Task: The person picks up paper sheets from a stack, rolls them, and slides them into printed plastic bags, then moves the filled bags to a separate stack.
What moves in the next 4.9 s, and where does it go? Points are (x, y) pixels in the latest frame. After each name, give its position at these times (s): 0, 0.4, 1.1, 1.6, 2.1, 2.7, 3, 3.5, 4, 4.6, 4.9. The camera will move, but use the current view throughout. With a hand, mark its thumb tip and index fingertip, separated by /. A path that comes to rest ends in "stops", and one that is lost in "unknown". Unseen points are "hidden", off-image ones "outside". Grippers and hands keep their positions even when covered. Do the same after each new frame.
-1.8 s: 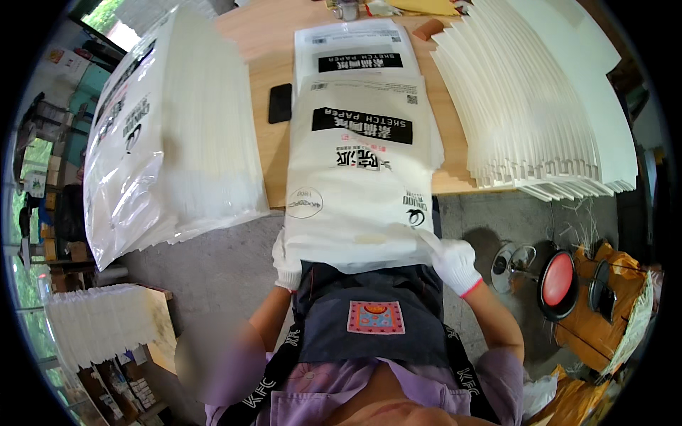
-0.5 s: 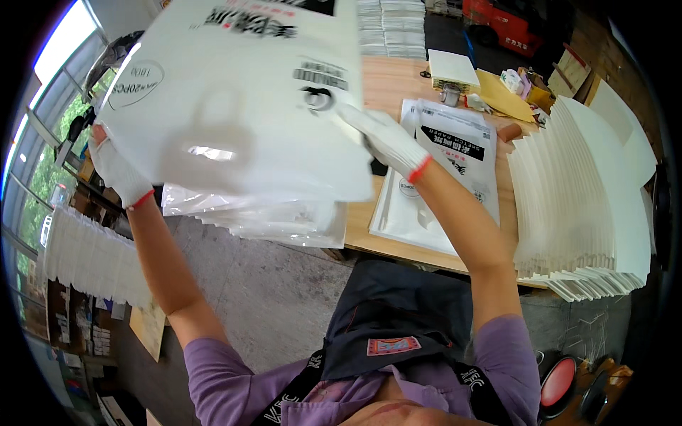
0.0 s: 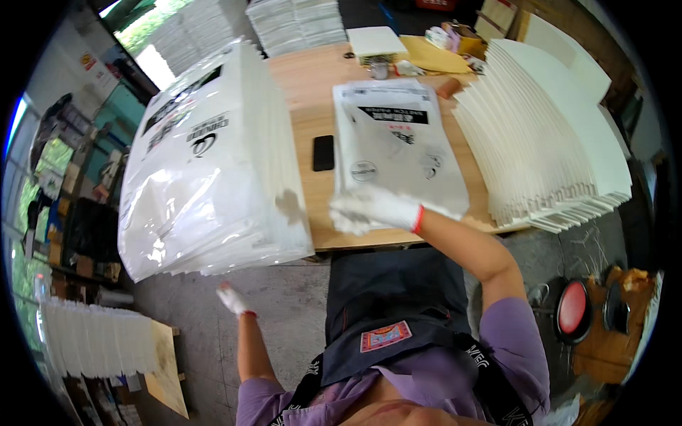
bundle of cream paper sheets: (575, 112) (575, 112) (594, 126) (599, 154) (508, 201) (431, 228) (446, 216) (464, 195) (451, 232) (495, 236) (457, 240)
printed plastic sketch paper bag: (396, 147) (396, 147) (401, 157) (473, 127) (473, 127) (473, 127) (473, 127) (390, 152) (400, 159) stops
left hand: (220, 284)/(218, 282) (375, 241)/(371, 232) (354, 193)/(360, 190) (524, 156)/(533, 165) (419, 176)/(426, 171) (377, 250)/(378, 249) (458, 276)/(447, 234) (378, 213)/(374, 213) (398, 181)/(402, 176) (429, 218)/(437, 212) (389, 147)/(392, 133)
right hand: (334, 200)/(338, 219) (496, 234)/(493, 236) (596, 187)/(597, 176) (581, 197)/(579, 180) (582, 211)/(587, 182) (477, 230)/(469, 222) (453, 216)/(456, 216) (481, 217)/(489, 222) (483, 271)/(493, 265) (516, 286)/(517, 280) (483, 270)/(491, 270)

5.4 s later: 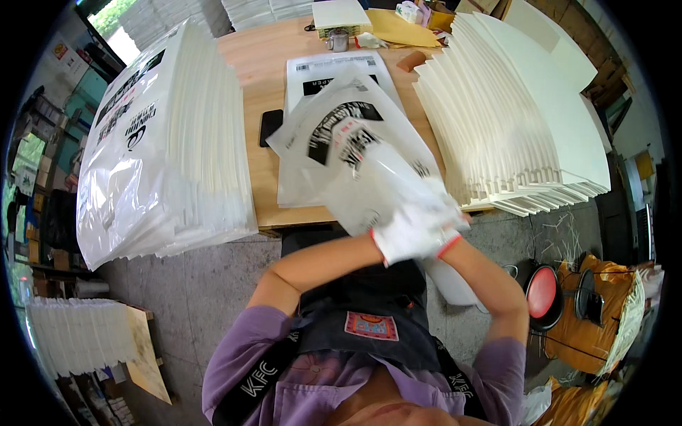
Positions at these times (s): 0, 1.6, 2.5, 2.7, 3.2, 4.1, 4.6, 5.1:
bundle of cream paper sheets: (410, 208) (352, 180) (104, 131) hidden hidden hidden hidden hidden
printed plastic sketch paper bag: (360, 154) (352, 180) (94, 138) (120, 157) (120, 139) stops
bundle of cream paper sheets: (554, 96) (554, 96) (554, 96) (554, 96) (554, 96) (574, 116) (465, 182) (399, 200)
left hand: (450, 226)/(455, 220) (282, 257)/(278, 256) (22, 232)/(27, 215) (73, 252)/(71, 246) (268, 257)/(269, 255) (496, 79)/(500, 101) (341, 131)/(354, 125) (384, 227)/(365, 205)
right hand: (407, 231)/(413, 227) (430, 245)/(429, 245) (179, 118)/(194, 134) (143, 133)/(164, 147) (401, 170)/(406, 163) (551, 158)/(556, 155) (553, 205)/(556, 174) (409, 190)/(412, 192)

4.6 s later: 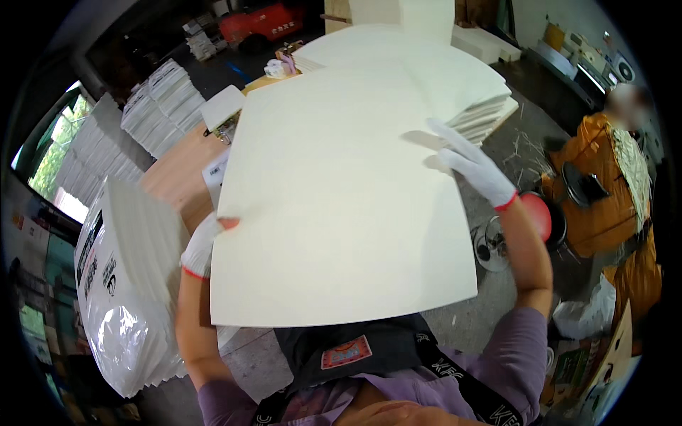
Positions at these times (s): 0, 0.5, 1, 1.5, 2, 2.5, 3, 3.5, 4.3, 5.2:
bundle of cream paper sheets: (343, 197) (333, 238) (330, 215) (311, 230) (325, 233) (291, 240) (289, 254) (288, 254) (207, 247) hidden
printed plastic sketch paper bag: (215, 176) (215, 176) (237, 212) (247, 205) (229, 204) (252, 225) (279, 254) (283, 254) (205, 248) (101, 290)
left hand: (236, 218)/(247, 207) (335, 266)/(313, 256) (296, 236)/(291, 232) (260, 210)/(262, 204) (289, 195)/(291, 185) (321, 257)/(323, 254) (273, 340)/(273, 336) (279, 345)/(281, 343) (178, 299)/(168, 288) (229, 359)/(230, 357)
right hand: (442, 153)/(431, 125) (336, 224)/(345, 223) (342, 212)/(353, 208) (354, 241)/(363, 237) (355, 246)/(367, 243) (338, 262)/(327, 245) (388, 288)/(369, 274) (382, 300)/(367, 292) (295, 270)/(287, 274) (231, 258)/(240, 258)

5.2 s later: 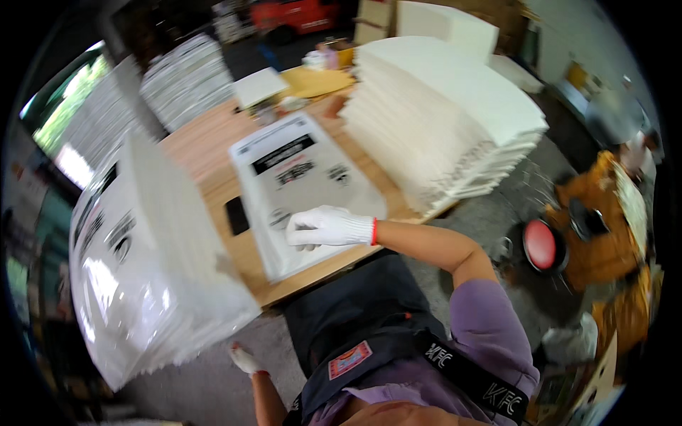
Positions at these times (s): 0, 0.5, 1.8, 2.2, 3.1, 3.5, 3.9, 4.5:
bundle of cream paper sheets: (469, 80) (465, 83) (368, 240) (383, 226) (401, 237) (374, 224) (331, 248) (338, 261)
printed plastic sketch paper bag: (300, 186) (300, 186) (300, 186) (300, 186) (295, 175) (326, 187) (320, 227) (337, 260)
left hand: (231, 345)/(233, 343) (351, 234)/(354, 232) (371, 261)/(345, 244) (356, 229)/(349, 221) (311, 168)/(313, 160) (397, 218)/(402, 209) (363, 295)/(364, 282) (325, 349)/(320, 349)
right hand: (288, 235)/(292, 237) (498, 152)/(499, 135) (384, 228)/(383, 225) (388, 217)/(396, 217) (417, 244)/(427, 243) (358, 214)/(349, 215) (408, 249)/(406, 238) (426, 302)/(410, 294)

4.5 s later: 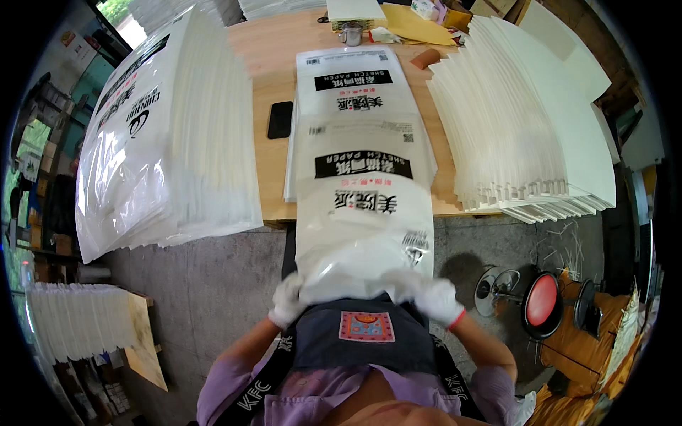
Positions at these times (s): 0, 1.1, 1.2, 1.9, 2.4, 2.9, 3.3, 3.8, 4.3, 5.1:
bundle of cream paper sheets: (362, 208) (202, 140) (125, 147) hidden hidden hidden hidden hidden hidden hidden
printed plastic sketch paper bag: (362, 208) (209, 136) (129, 144) (125, 120) stops
bundle of cream paper sheets: (563, 106) (563, 106) (563, 106) (563, 106) (561, 111) (568, 120) (467, 163) (405, 200) (421, 195) (427, 207)
left hand: (308, 288)/(304, 286) (91, 237)/(73, 208) (29, 231)/(35, 192) (212, 247)/(214, 244) (400, 200)/(404, 196) (521, 97)/(525, 119) (404, 124)/(411, 122) (394, 238)/(382, 198) (407, 213)/(403, 192) (376, 99)/(381, 92)
right hand: (423, 291)/(413, 275) (321, 167)/(307, 164) (267, 121)/(265, 130) (331, 175)/(335, 176) (562, 186)/(574, 182) (561, 179)/(569, 175) (571, 212)/(579, 189) (418, 193)/(421, 193) (430, 190)/(438, 197) (437, 228)/(446, 233)

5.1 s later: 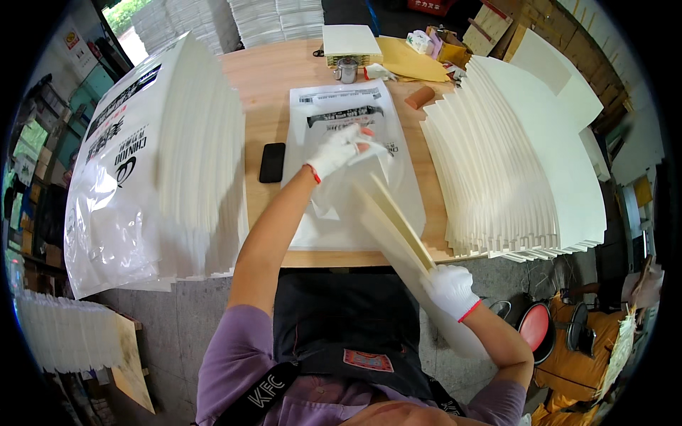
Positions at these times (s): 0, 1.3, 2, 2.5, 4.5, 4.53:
bundle of cream paper sheets: (416, 256) (351, 240) (349, 241) (349, 227) hidden hidden
printed plastic sketch paper bag: (346, 160) (348, 215) (348, 238) (349, 225) (108, 169) (108, 169)
bundle of cream paper sheets: (556, 144) (556, 144) (556, 144) (556, 144) (543, 137) (545, 136)
left hand: (365, 147)/(370, 139) (377, 299)/(386, 292) (286, 308)/(280, 307) (285, 289)/(280, 285) (436, 220)/(438, 215) (453, 214)/(453, 210)
right hand: (425, 278)/(434, 281) (412, 275)/(419, 259) (415, 318)/(412, 308) (409, 278)/(408, 273) (561, 231)/(567, 218) (565, 229)/(570, 217)

